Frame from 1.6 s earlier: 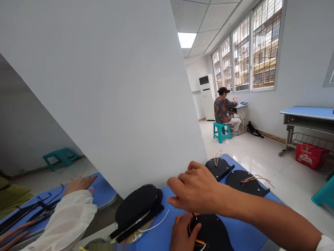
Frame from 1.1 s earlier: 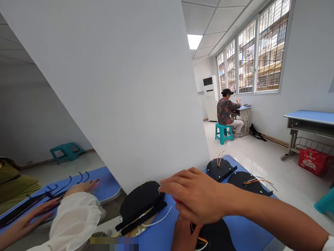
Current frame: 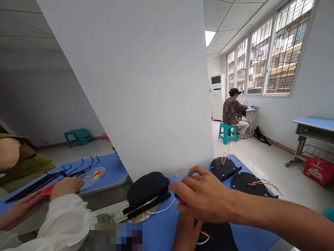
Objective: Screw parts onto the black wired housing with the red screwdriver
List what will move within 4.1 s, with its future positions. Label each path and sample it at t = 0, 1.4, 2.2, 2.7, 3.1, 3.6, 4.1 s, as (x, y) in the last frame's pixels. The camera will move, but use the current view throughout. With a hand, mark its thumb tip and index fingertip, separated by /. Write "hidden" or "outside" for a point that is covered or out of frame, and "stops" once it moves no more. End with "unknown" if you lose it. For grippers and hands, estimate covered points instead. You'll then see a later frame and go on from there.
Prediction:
red and black screwdriver: (181, 201) (193, 183) (191, 179) (189, 183) (190, 188) (190, 185) (194, 188)
right hand: (178, 198)/(172, 189) (181, 183)/(181, 166) (179, 178)/(183, 165) (174, 182)/(181, 171) (175, 185)/(176, 173) (182, 183)/(183, 176) (181, 187)/(182, 177)

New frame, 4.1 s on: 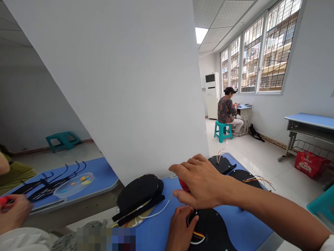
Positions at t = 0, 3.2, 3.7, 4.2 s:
red and black screwdriver: (186, 189) outside outside (238, 239)
right hand: (173, 189)/(174, 178) (261, 236)/(256, 231) (246, 237)/(239, 232) (242, 224)/(235, 211)

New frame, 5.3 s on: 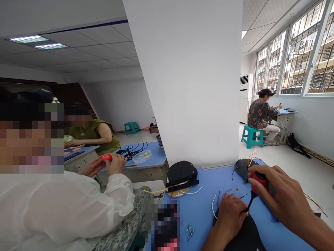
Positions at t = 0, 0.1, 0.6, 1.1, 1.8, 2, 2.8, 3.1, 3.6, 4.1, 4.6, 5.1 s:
red and black screwdriver: (255, 190) (253, 189) (250, 184) (247, 178) (250, 173) (247, 174) (248, 182) (245, 178) (250, 180) (247, 176) stops
left hand: (248, 217)/(249, 213) (247, 217)/(249, 214) (241, 217)/(246, 216) (237, 217)/(243, 215) (243, 216)/(251, 217) (244, 218)/(250, 217) (250, 220)/(254, 217) (250, 221)/(253, 218) (249, 220)/(254, 217) (249, 220)/(253, 216) (247, 220)/(252, 216) (246, 218)/(252, 217)
right hand: (252, 179)/(249, 173) (251, 179)/(248, 172) (245, 171)/(244, 169) (242, 165)/(241, 166) (241, 164)/(241, 165) (241, 165)/(240, 166) (245, 178)/(239, 168) (245, 177)/(237, 165) (246, 178)/(241, 168) (247, 173)/(238, 157) (245, 173)/(240, 160) (249, 173)/(240, 161)

